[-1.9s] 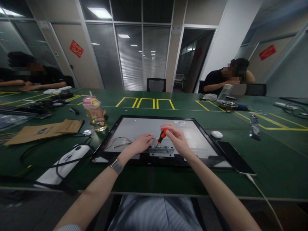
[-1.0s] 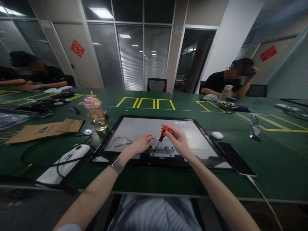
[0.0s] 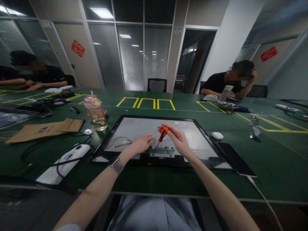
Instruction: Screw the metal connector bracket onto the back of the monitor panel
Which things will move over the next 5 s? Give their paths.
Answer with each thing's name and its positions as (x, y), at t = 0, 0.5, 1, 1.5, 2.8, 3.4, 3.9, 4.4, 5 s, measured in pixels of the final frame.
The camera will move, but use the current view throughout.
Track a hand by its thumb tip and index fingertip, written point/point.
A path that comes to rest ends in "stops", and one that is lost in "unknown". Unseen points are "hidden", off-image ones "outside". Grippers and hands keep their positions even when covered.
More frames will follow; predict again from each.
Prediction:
orange and black screwdriver: (161, 137) (162, 137) (162, 138) (161, 138) (162, 138) (161, 138) (161, 137) (171, 134) (173, 136)
right hand: (168, 131)/(162, 125) (165, 134)/(162, 127) (165, 135)/(162, 127) (164, 135)/(161, 127) (165, 135)/(161, 127) (164, 136)/(161, 129) (165, 136)/(162, 126) (173, 129)/(175, 121) (172, 130)/(171, 124)

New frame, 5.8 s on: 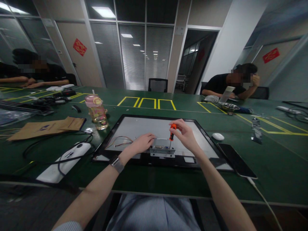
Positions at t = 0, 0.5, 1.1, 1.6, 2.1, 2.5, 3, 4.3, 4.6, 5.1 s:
right hand: (171, 130)/(170, 126) (172, 130)/(172, 125) (177, 128)/(173, 125) (176, 127)/(174, 126) (180, 125)/(175, 125) (177, 127)/(173, 126) (179, 128)/(172, 126) (177, 126)/(173, 123) stops

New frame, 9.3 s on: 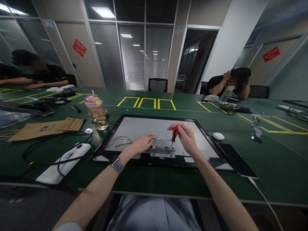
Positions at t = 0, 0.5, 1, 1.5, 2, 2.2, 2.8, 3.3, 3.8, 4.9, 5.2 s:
right hand: (179, 126)/(173, 128) (176, 129)/(173, 131) (176, 129)/(173, 130) (176, 129)/(173, 126) (177, 127)/(174, 125) (178, 126)/(172, 127) (176, 130)/(173, 130) (175, 131)/(173, 129) (174, 129)/(173, 127) (176, 129)/(172, 125) (178, 129)/(171, 125)

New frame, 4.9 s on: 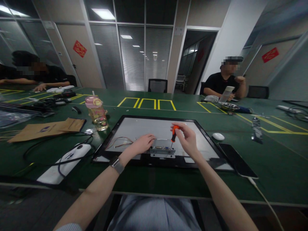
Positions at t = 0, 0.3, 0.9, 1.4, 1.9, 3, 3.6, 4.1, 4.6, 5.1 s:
right hand: (176, 129)/(172, 125) (178, 129)/(171, 125) (173, 130)/(172, 127) (172, 131)/(171, 129) (176, 130)/(173, 131) (178, 127)/(173, 128) (175, 129)/(172, 127) stops

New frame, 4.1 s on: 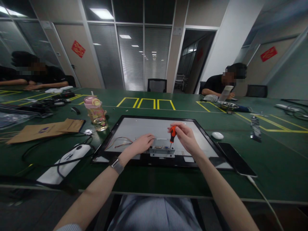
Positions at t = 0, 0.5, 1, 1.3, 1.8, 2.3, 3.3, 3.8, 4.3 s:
right hand: (176, 128)/(171, 126) (178, 127)/(172, 126) (175, 131)/(170, 126) (171, 132)/(171, 126) (171, 131)/(170, 127) stops

